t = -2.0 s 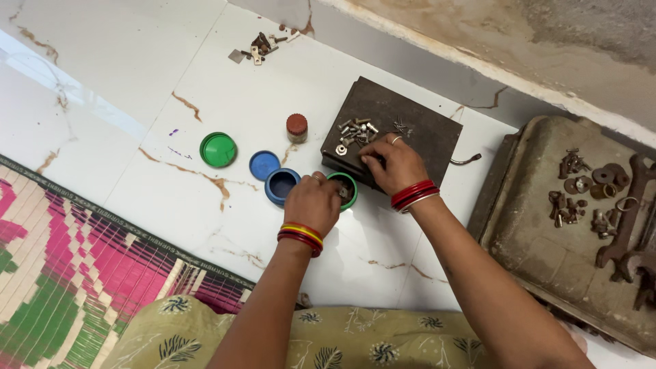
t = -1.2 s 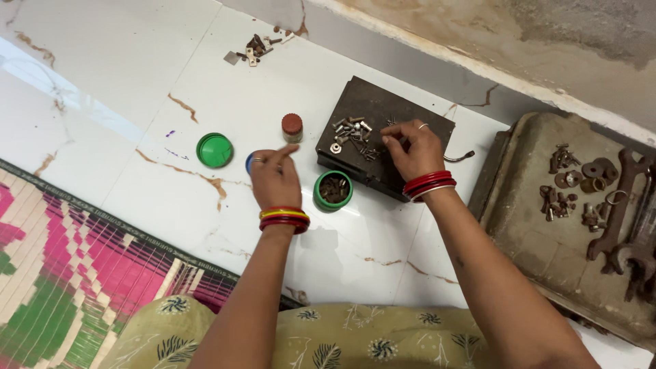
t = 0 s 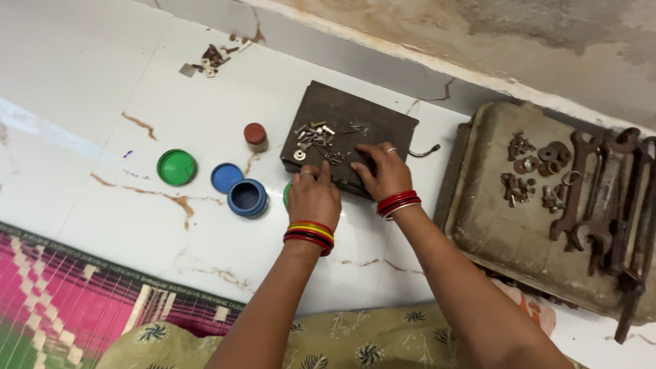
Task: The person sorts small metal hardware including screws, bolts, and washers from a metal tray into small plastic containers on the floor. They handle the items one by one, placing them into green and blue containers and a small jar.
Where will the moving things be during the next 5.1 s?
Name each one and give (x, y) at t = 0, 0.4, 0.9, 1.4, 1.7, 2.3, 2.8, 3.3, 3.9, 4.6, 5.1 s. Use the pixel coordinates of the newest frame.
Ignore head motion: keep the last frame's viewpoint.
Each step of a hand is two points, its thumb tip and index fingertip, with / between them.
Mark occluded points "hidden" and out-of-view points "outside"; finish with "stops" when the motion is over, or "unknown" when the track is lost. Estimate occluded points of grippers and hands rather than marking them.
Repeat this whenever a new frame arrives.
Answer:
small jar: (257, 142) (257, 142) (257, 142) (257, 142) (257, 142) (257, 142) (257, 142) (250, 142) (329, 149) (353, 188) (352, 183)
red jar lid: (254, 132) (254, 132) (254, 132) (254, 132) (254, 132) (254, 132) (254, 132) (248, 132) (338, 138) (365, 181) (368, 180)
left hand: (331, 185)/(325, 163) (338, 179)/(330, 158) (341, 178)/(331, 159) (340, 172)/(326, 152) (342, 170)/(331, 152) (347, 162)/(343, 147) (264, 150)/(230, 121) (262, 143)/(245, 131) (325, 154)/(322, 127) (361, 193)/(347, 172) (361, 196)/(352, 176)
right hand: (354, 166)/(361, 148) (352, 165)/(358, 147) (352, 167)/(357, 149) (352, 167)/(358, 148) (351, 167)/(357, 149) (352, 169)/(356, 150) (333, 155)/(329, 138) (328, 157)/(324, 139) (321, 163)/(337, 128) (344, 187)/(358, 166) (357, 194)/(353, 155)

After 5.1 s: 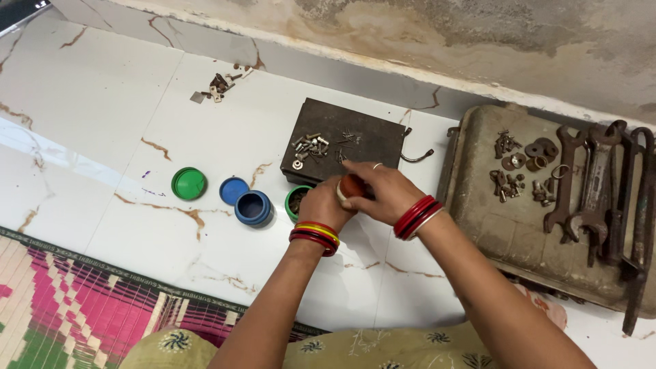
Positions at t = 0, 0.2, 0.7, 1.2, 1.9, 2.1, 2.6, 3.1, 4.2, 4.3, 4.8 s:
small jar: (343, 192) (341, 194) (340, 195) (335, 195) (331, 194) (330, 197) (331, 196) (331, 192) (331, 186) stops
red jar lid: (352, 186) (348, 188) (348, 190) (343, 187) (340, 189) (339, 192) (340, 194) (353, 179) (373, 181) stops
left hand: (357, 205)/(348, 187) (355, 203)/(347, 181) (355, 207)/(340, 184) (348, 207)/(341, 183) (346, 210)/(333, 180) (344, 210)/(333, 181) (341, 211)/(335, 180) (343, 210)/(334, 182) (351, 199)/(334, 174) stops
right hand: (350, 202)/(346, 166) (352, 188)/(352, 168) (352, 205)/(335, 175) (345, 199)/(349, 174) (343, 208)/(332, 171) (343, 204)/(332, 177) (349, 203)/(328, 185) (362, 189)/(346, 170) (360, 153)/(362, 144) (360, 152)/(363, 145) (363, 151)/(368, 148)

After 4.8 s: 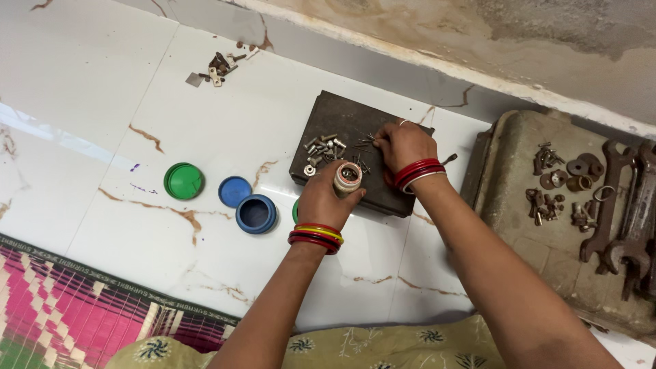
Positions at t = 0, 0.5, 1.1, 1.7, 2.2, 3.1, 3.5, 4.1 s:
right hand: (376, 142)/(381, 139) (377, 141)/(382, 140) (377, 147)/(382, 146) (364, 167)/(360, 161) (376, 150)/(370, 139) (375, 148)/(380, 146) (361, 162)/(358, 158) (388, 141)/(386, 130)

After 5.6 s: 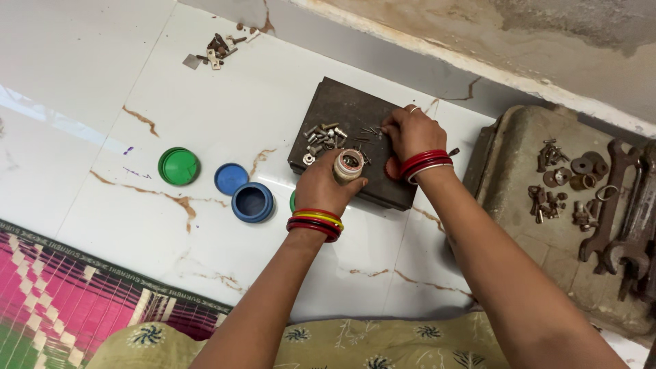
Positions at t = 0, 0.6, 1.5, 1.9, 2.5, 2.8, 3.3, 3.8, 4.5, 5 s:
right hand: (387, 127)/(389, 127) (365, 153)/(363, 147) (381, 135)/(370, 121) (379, 135)/(378, 128) (377, 135)/(376, 125) (376, 131)/(376, 127) (376, 129)/(376, 126) (387, 134)/(384, 122) (375, 133)/(377, 125) (375, 135)/(378, 121)

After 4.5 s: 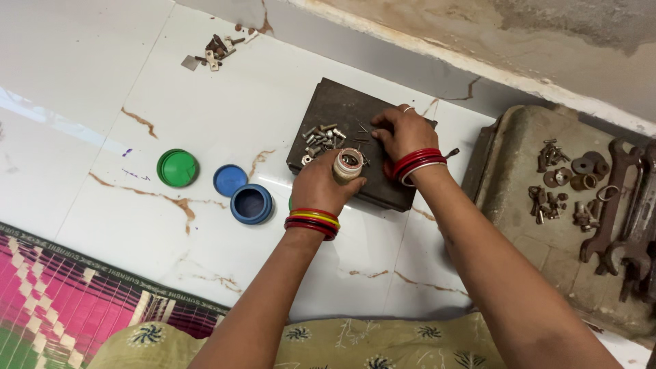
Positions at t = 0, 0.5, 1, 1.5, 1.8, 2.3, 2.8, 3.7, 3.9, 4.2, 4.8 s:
thin metal nail: (363, 127) (363, 127) (363, 127) (363, 127) (362, 128) (362, 148) hidden hidden hidden hidden hidden
right hand: (374, 133)/(377, 125) (374, 135)/(378, 120) (366, 144)/(373, 138) (376, 133)/(377, 125) (369, 133)/(372, 130) (372, 150)/(374, 146) (370, 134)/(370, 127) (362, 157)/(364, 151) (375, 146)/(376, 141) (378, 166)/(381, 158) (378, 161)/(382, 161)

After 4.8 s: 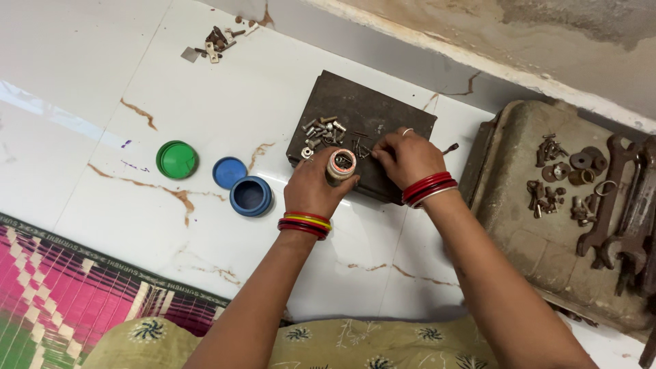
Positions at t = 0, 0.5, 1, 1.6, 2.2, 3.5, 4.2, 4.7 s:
left hand: (357, 180)/(339, 152) (358, 180)/(340, 153) (357, 181)/(343, 156) (358, 181)/(341, 153) (358, 183)/(342, 155) (358, 181)/(341, 153) (356, 183)/(340, 152) (356, 183)/(331, 141)
right hand: (377, 153)/(380, 152) (368, 154)/(372, 150) (355, 161)/(357, 158) (374, 158)/(373, 151) (363, 155)/(364, 151) (372, 144)/(376, 140) (365, 158)/(367, 145) (364, 158)/(368, 152)

